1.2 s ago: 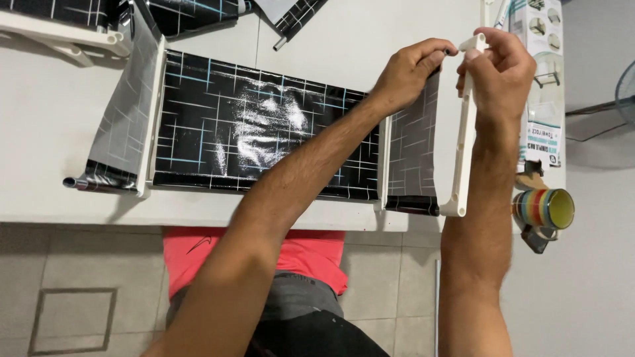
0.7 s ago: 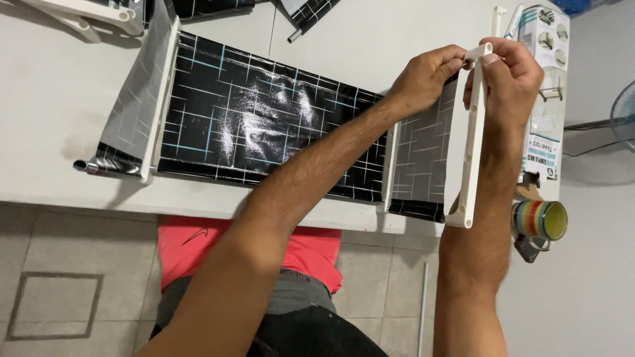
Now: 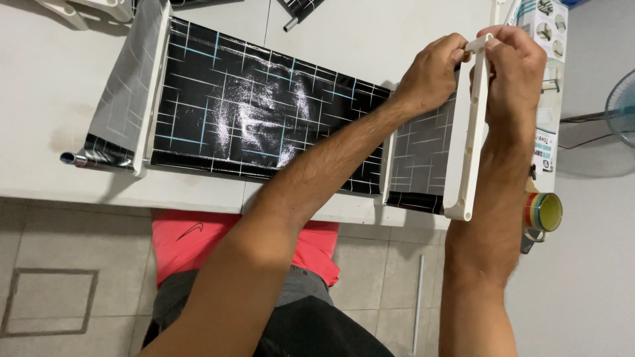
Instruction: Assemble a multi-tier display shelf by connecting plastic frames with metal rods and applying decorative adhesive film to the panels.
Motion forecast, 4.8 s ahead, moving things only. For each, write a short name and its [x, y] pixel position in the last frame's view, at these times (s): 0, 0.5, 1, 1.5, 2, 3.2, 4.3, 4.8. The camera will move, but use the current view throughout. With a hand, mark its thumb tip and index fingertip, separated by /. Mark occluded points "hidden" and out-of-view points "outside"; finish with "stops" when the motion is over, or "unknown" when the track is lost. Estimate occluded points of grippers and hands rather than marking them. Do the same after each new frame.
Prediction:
black patterned shelf assembly: [270, 111] [270, 111] [268, 111] [270, 113] [268, 115] hidden [264, 157] [264, 157]
white plastic side frame: [475, 129] [476, 126] [477, 127] [479, 127] [481, 128] hidden [454, 118] [454, 118]
right hand: [491, 44]/[477, 39] [493, 43]/[479, 41] [486, 46]/[477, 41] [489, 42]/[478, 42] [485, 40]/[468, 42] [394, 165]/[436, 95] [467, 85]/[465, 92] unknown

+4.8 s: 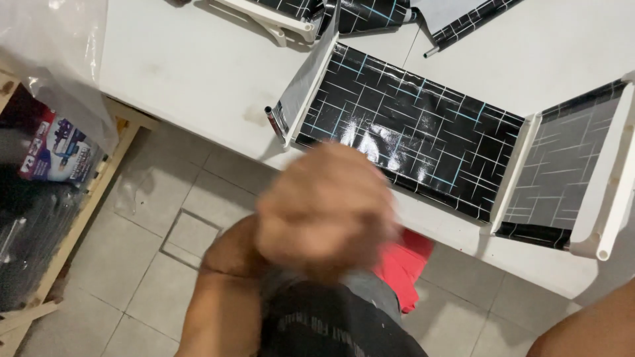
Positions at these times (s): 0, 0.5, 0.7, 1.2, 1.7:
black patterned shelf assembly: [409, 134] [421, 143] [471, 139] [523, 133] [515, 121]
white plastic side frame: hidden hidden [611, 260] [503, 127] [478, 104]
left hand: [360, 235]/[368, 235] [314, 169]/[307, 158] [376, 199]/[367, 190] [409, 47]/[439, 42] [432, 32]/[459, 49]

